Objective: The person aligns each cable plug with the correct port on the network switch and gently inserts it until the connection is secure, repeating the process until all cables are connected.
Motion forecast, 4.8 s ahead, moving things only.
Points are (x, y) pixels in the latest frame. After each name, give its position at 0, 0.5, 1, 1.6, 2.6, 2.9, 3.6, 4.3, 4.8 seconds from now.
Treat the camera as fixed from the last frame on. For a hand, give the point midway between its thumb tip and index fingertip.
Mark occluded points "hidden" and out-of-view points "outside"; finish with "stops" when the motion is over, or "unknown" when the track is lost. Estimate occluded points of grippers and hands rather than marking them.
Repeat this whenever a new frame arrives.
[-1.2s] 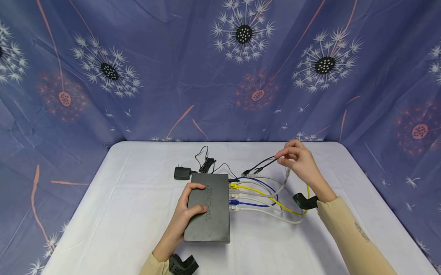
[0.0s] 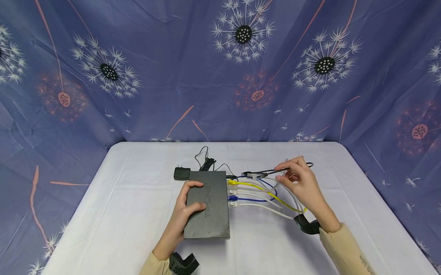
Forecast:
black ethernet cable: (309, 163) (311, 169) (312, 182) (310, 192) (308, 193) (307, 182) (303, 178) (300, 174) (300, 178)
right hand: (281, 175) (281, 183) (277, 191) (269, 195) (257, 201) (256, 202) (250, 205) (247, 207) (246, 208)

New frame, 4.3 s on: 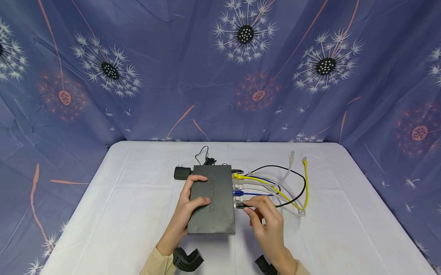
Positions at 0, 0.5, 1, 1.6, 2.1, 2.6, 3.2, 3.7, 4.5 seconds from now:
dark gray network switch: (212, 199) (213, 200) (213, 199) (212, 196) (211, 195) (211, 196) (211, 199) (211, 202) (211, 214)
black ethernet cable: (301, 175) (301, 178) (302, 180) (300, 177) (299, 177) (299, 178) (298, 179) (297, 184) (291, 197)
left hand: (212, 189) (212, 189) (213, 187) (212, 185) (212, 185) (211, 186) (211, 190) (211, 192) (213, 204)
right hand: (248, 207) (246, 208) (246, 206) (243, 203) (245, 203) (249, 204) (255, 204) (263, 197) (266, 206)

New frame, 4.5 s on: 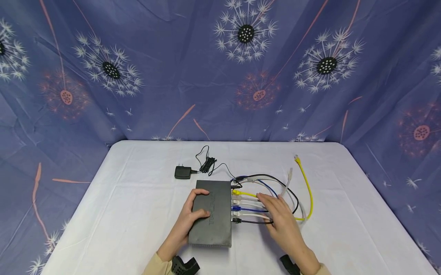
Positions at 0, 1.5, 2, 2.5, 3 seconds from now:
dark gray network switch: (212, 213) (210, 226) stops
left hand: (213, 204) (211, 214) stops
right hand: (266, 206) (263, 221) (264, 223) unknown

